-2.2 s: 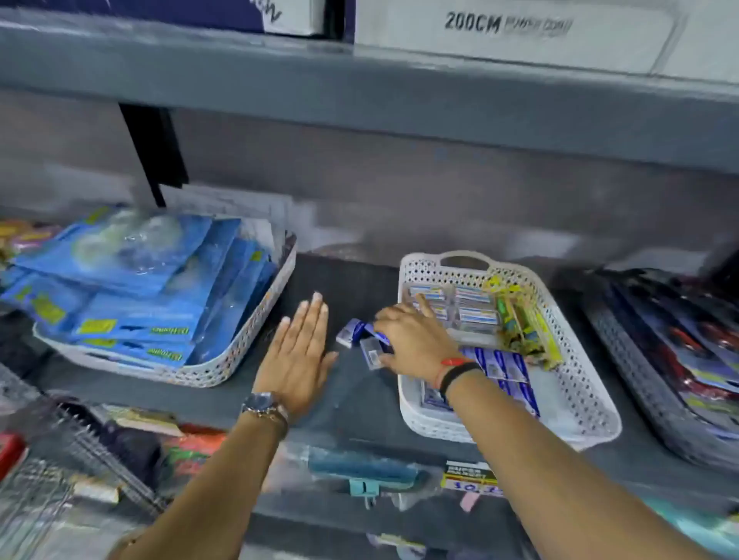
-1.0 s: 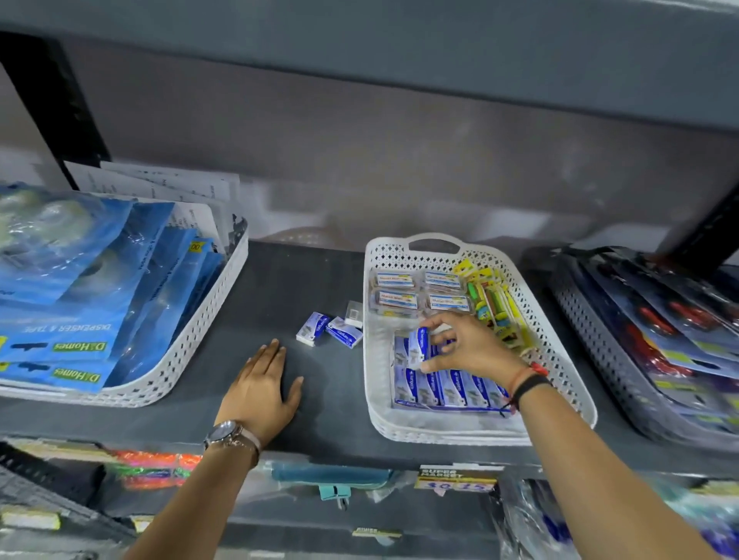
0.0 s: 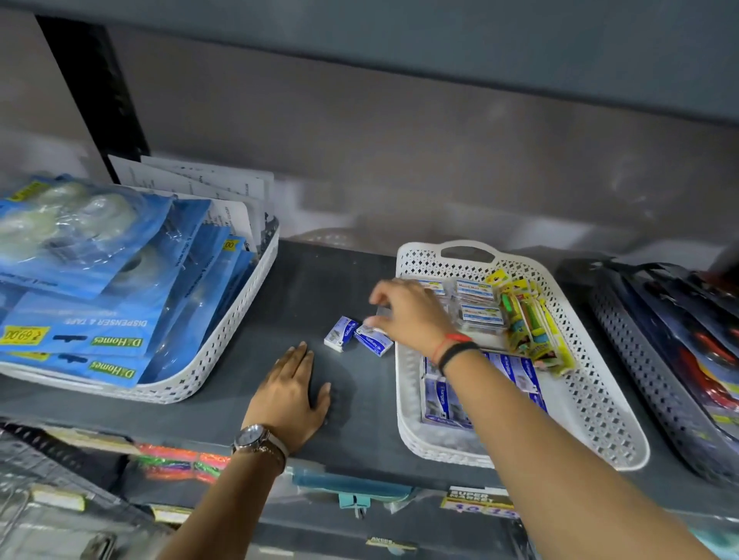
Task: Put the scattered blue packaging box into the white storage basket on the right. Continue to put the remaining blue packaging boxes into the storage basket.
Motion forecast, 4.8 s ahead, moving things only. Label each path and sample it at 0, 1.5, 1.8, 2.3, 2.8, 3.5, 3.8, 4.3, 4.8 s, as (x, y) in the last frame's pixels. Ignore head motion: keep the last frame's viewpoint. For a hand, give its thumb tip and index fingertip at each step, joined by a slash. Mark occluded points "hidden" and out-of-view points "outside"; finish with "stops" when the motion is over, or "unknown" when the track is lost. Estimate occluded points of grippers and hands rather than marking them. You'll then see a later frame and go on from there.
small blue and white box: (373, 339) (373, 339) (373, 339) (373, 339) (355, 347) (360, 324) (457, 363) (442, 395) (437, 397)
right hand: (364, 315)/(369, 298) (438, 317)/(435, 306) (373, 302)/(348, 303) (356, 323)/(339, 314) (353, 355)/(359, 325) (360, 339)/(360, 299) (452, 388)/(445, 336) (440, 423)/(436, 375) (430, 302)/(421, 303)

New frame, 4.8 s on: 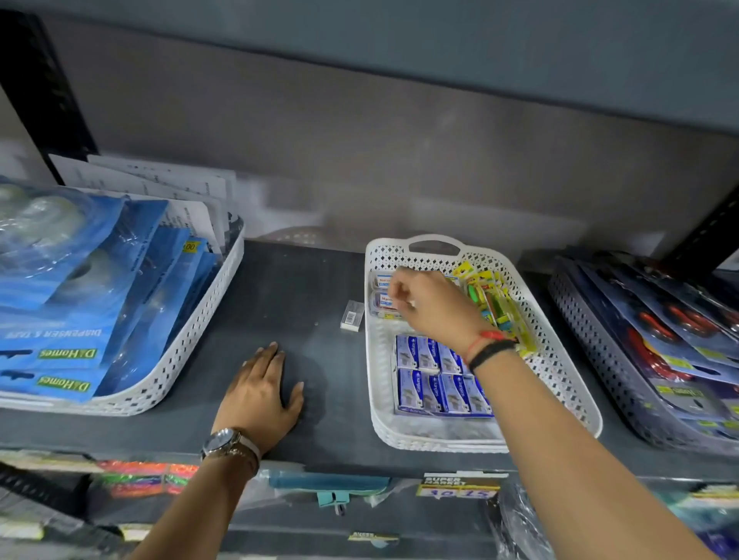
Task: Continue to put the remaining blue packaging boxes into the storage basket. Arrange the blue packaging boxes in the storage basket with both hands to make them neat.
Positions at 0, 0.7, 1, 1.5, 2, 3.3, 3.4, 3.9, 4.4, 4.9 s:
small blue and white box: (406, 351) (406, 351) (406, 351) (406, 351) (406, 351) (406, 351) (410, 354) (412, 353) (413, 354) (427, 354)
small blue and white box: (428, 353) (428, 353) (428, 353) (428, 353) (428, 353) (428, 353) (430, 354) (429, 354) (430, 354) (450, 356)
small blue and white box: (409, 389) (409, 389) (409, 389) (409, 389) (409, 389) (409, 389) (410, 386) (410, 385) (412, 384) (428, 387)
small blue and white box: (352, 315) (328, 297) (380, 314) (441, 388) (434, 391) (432, 391) (432, 390) (430, 388) (431, 388) (452, 390)
left hand: (302, 383)/(279, 361) (298, 384)/(276, 358) (301, 381)/(277, 358) (294, 388)/(275, 362) (293, 388)/(276, 357) (442, 388)/(419, 306) (433, 413)/(432, 318) (421, 417)/(424, 324) (428, 414)/(429, 312) (439, 413)/(445, 310)
right hand: (397, 296)/(389, 297) (327, 317)/(316, 274) (382, 345)/(379, 293) (440, 409)/(434, 366) (435, 414)/(425, 365) (465, 410)/(459, 346) (467, 429)/(456, 336) (452, 417)/(441, 329) (471, 421)/(453, 319) (483, 425)/(459, 337)

